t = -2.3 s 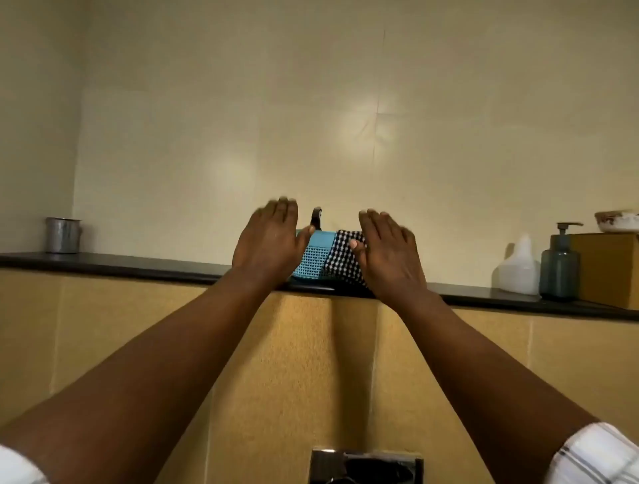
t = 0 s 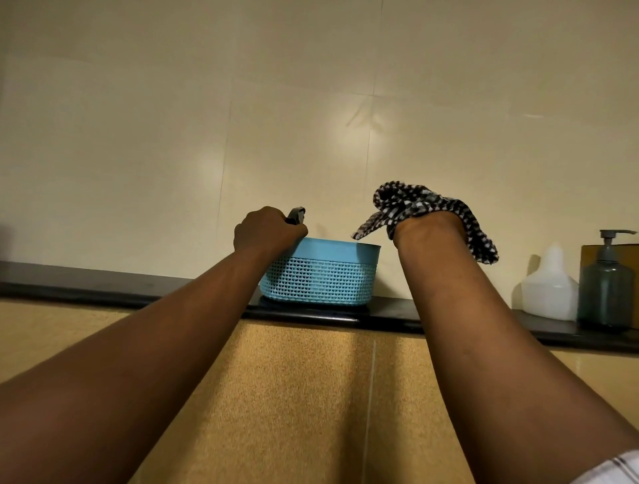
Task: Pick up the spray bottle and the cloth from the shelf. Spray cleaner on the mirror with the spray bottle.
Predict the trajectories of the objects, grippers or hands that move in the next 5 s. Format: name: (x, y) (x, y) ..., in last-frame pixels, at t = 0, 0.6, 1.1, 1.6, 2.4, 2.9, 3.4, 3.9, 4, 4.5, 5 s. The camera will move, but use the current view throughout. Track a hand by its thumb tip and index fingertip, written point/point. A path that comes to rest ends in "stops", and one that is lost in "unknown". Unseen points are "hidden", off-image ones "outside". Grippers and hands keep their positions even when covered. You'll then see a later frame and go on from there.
black spray bottle: (296, 220) (294, 221) (302, 219) (305, 167) (261, 160) (15, 152) hidden hidden hidden hidden hidden
black and white checkered cloth: hidden hidden (428, 203) (445, 201) (451, 174) (285, 180) outside hidden hidden hidden hidden
left hand: (301, 225)/(287, 232) (300, 226)/(286, 233) (313, 222)/(296, 228) (316, 126)/(301, 141) (276, 136)/(242, 119) (40, 109)/(11, 103) unknown

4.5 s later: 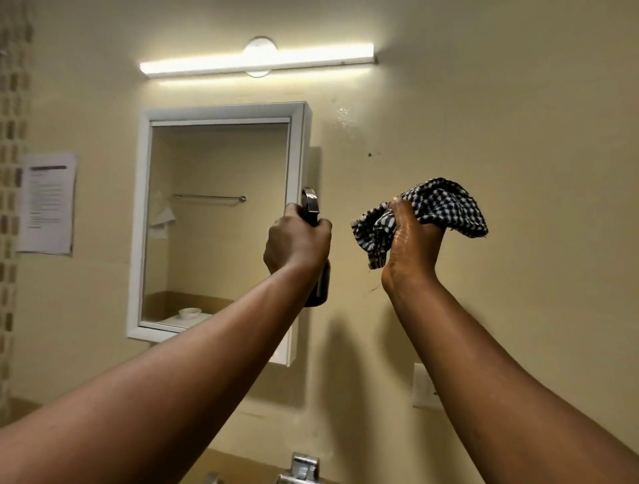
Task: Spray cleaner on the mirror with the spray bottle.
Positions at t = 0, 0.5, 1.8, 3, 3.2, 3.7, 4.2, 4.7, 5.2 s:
black spray bottle: (313, 251) (295, 241) (261, 231) (264, 225) (261, 221) (221, 223) (183, 237) (156, 257) (176, 274)
black and white checkered cloth: (419, 212) (387, 197) (344, 189) (336, 192) (334, 190) (315, 183) (287, 183) (273, 182) (280, 178)
left hand: (321, 213)/(306, 213) (300, 203)/(296, 204) (273, 194)/(268, 191) (287, 186)/(275, 189) (277, 181)/(271, 189) (228, 188)/(223, 192) (194, 198)/(179, 199) (179, 216)/(152, 214) (201, 231)/(184, 225)
right hand: (394, 203)/(409, 198) (362, 189)/(381, 181) (316, 189)/(337, 181) (308, 192)/(323, 187) (306, 190)/(320, 186) (289, 184)/(302, 180) (260, 185)/(268, 180) (246, 184)/(256, 180) (257, 181)/(264, 182)

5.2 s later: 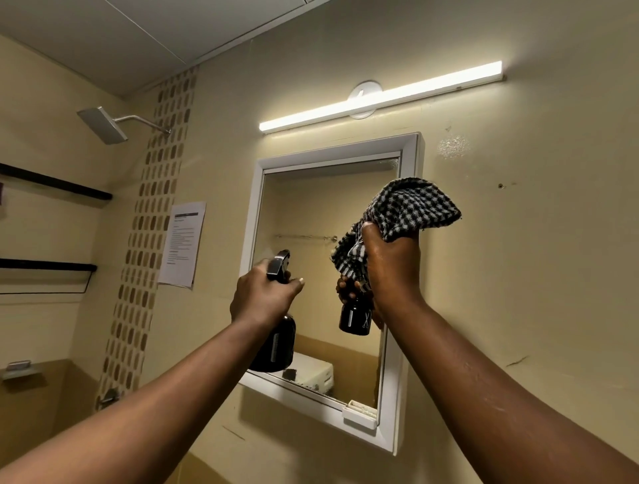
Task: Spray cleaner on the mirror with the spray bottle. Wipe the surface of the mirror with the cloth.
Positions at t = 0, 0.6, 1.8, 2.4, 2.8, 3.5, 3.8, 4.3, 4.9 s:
black spray bottle: (275, 321) (318, 355) (342, 479) outside outside (265, 448) (243, 450) (215, 438) (253, 383)
black and white checkered cloth: (395, 216) (430, 228) (427, 246) (421, 252) (416, 245) (397, 240) (385, 243) (364, 241) (410, 182)
left hand: (302, 274)/(286, 267) (350, 304)/(332, 298) (370, 408)/(358, 401) (360, 447)/(353, 433) (333, 441)/(330, 440) (287, 390)/(279, 391) (262, 393)/(256, 395) (238, 383)/(228, 388) (267, 329)/(268, 329)
right hand: (367, 220)/(376, 221) (399, 231)/(419, 220) (396, 251)/(412, 244) (394, 256)/(410, 250) (392, 249)/(406, 242) (373, 246)/(385, 242) (363, 247)/(371, 243) (345, 247)/(353, 237) (395, 186)/(416, 152)

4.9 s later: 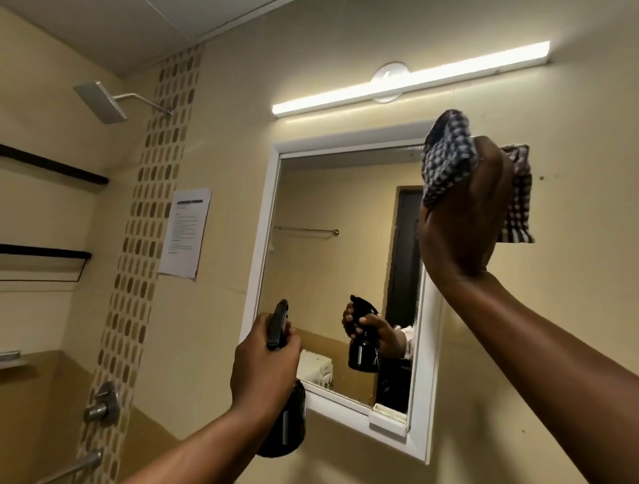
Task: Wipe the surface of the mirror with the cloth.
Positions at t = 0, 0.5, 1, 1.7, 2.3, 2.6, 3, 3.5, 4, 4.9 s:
black spray bottle: (281, 389) (269, 351) (269, 310) (255, 300) (249, 302) (237, 296) (223, 297) (229, 302) (244, 319) (313, 351)
black and white checkered cloth: (469, 170) (411, 175) (397, 173) (365, 161) (345, 164) (315, 164) (293, 170) (288, 202) (300, 228) (398, 272)
left hand: (294, 329)/(296, 329) (283, 308)/(282, 309) (279, 260)/(276, 256) (265, 253)/(263, 252) (259, 254)/(257, 252) (248, 250)/(249, 249) (234, 253)/(234, 250) (239, 257)/(239, 255) (250, 269)/(248, 269) (314, 302)/(312, 300)
right hand: (447, 174)/(484, 133) (381, 195)/(408, 156) (352, 182)/(387, 147) (330, 182)/(336, 148) (304, 189)/(313, 154) (280, 190)/(283, 159) (261, 200)/(257, 171) (266, 233)/(253, 211) (278, 261)/(265, 239) (401, 311)/(366, 298)

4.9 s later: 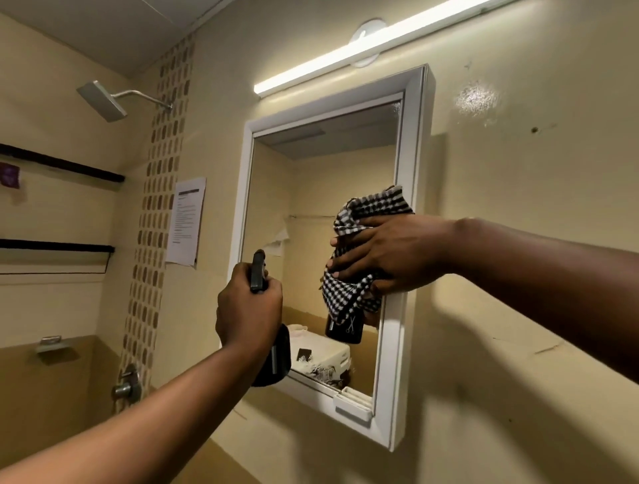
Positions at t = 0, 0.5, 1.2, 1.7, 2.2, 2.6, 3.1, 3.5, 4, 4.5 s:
black spray bottle: (268, 329) (269, 341) (235, 350) (204, 335) (189, 334) (198, 339) (212, 360) (234, 375) (256, 388) (266, 378)
black and white checkered cloth: (359, 245) (372, 295) (323, 281) (277, 270) (247, 272) (251, 303) (280, 328) (328, 340) (364, 389) (363, 393)
left hand: (269, 278)/(268, 277) (272, 290)/(270, 289) (241, 297)/(239, 298) (208, 285)/(207, 286) (195, 289)/(192, 288) (201, 295)/(201, 296) (214, 310)/(212, 312) (238, 318)/(236, 320) (260, 328)/(258, 332) (275, 319)/(273, 322)
right hand: (362, 287)/(328, 274) (382, 334)/(347, 331) (309, 327)/(283, 305) (259, 308)/(241, 290) (229, 309)/(213, 298) (240, 341)/(222, 337) (272, 369)/(253, 363) (310, 385)/(311, 379) (376, 445)/(338, 391) (370, 441)/(337, 403)

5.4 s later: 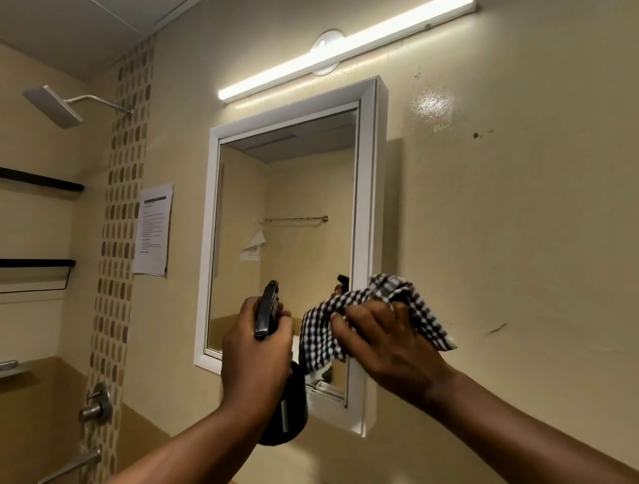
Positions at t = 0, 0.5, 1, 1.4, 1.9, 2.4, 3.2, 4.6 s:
black spray bottle: (279, 377) (329, 441) (332, 433) (333, 412) (352, 397) (353, 347) (351, 243) (314, 156)
black and white checkered cloth: (369, 314) (442, 189) (441, 165) (414, 169) (415, 146) (435, 93) (455, 40) (411, 27)
left hand: (284, 312)/(289, 309) (345, 358)/(345, 363) (350, 348)/(345, 356) (356, 335)/(351, 343) (384, 326)/(364, 340) (389, 286)/(371, 285) (385, 192)/(362, 178) (344, 106)/(333, 122)
right hand: (358, 323)/(342, 309) (434, 193)/(431, 168) (439, 162)/(437, 135) (394, 173)/(385, 150) (397, 150)/(390, 127) (408, 119)/(406, 75) (435, 79)/(433, 10) (401, 63)/outside

